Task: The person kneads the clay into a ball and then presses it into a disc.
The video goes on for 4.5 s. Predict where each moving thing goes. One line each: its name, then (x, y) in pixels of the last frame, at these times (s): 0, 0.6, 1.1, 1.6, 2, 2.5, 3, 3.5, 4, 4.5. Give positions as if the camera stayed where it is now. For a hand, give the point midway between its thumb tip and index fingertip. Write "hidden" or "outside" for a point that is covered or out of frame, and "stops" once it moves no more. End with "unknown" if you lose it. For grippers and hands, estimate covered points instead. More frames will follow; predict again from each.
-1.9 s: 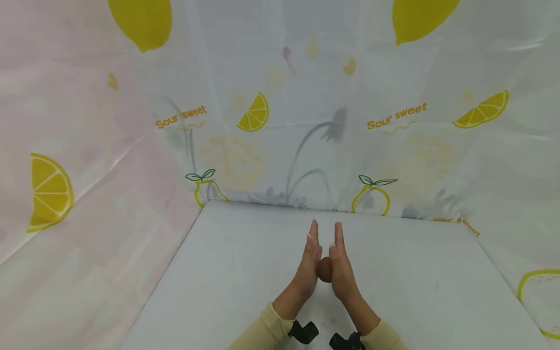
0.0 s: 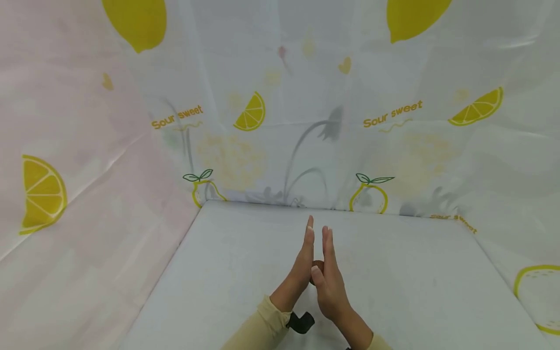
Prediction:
brown clay ball: (317, 268) (330, 267) (319, 270) (321, 273) (330, 268) (320, 270) (319, 273) (327, 267) (319, 267) (326, 269)
left hand: (307, 223) (317, 232) (308, 222) (316, 231) (318, 233) (308, 223) (312, 229) (314, 231) (309, 224) (315, 234)
right hand: (317, 247) (338, 223) (325, 241) (330, 236) (342, 223) (326, 239) (327, 240) (334, 228) (317, 246) (335, 226)

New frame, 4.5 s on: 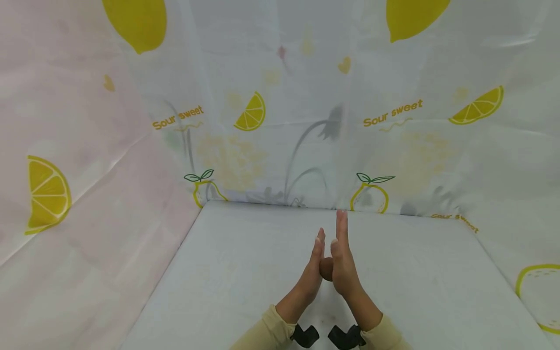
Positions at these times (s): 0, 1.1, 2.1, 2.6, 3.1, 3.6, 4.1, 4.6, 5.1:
brown clay ball: (326, 268) (317, 271) (319, 269) (318, 271) (325, 266) (315, 270) (319, 272) (327, 268) (317, 271)
left hand: (315, 234) (306, 225) (308, 224) (310, 227) (314, 232) (306, 223) (314, 231) (314, 232) (308, 223)
right hand: (335, 226) (319, 241) (324, 238) (319, 241) (333, 225) (321, 241) (322, 236) (334, 228) (320, 243)

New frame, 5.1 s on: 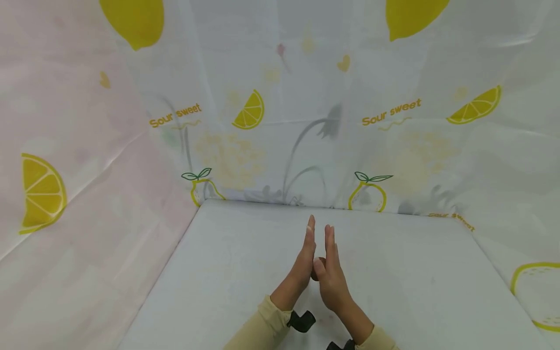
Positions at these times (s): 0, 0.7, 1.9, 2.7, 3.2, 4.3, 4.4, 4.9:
brown clay ball: (316, 270) (323, 269) (318, 268) (325, 268) (319, 271) (323, 265) (325, 264) (329, 266)
left hand: (307, 222) (316, 235) (310, 228) (312, 229) (308, 227) (311, 230) (314, 232) (315, 236)
right hand: (319, 242) (329, 227) (317, 243) (330, 231) (325, 239) (329, 235) (330, 235) (333, 237)

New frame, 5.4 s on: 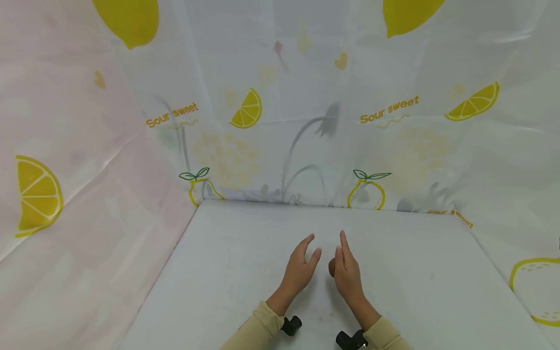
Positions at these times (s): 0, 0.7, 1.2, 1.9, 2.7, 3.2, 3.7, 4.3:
right hand: (336, 240) (336, 245) (331, 250) (326, 254) (325, 251) (325, 250) stops

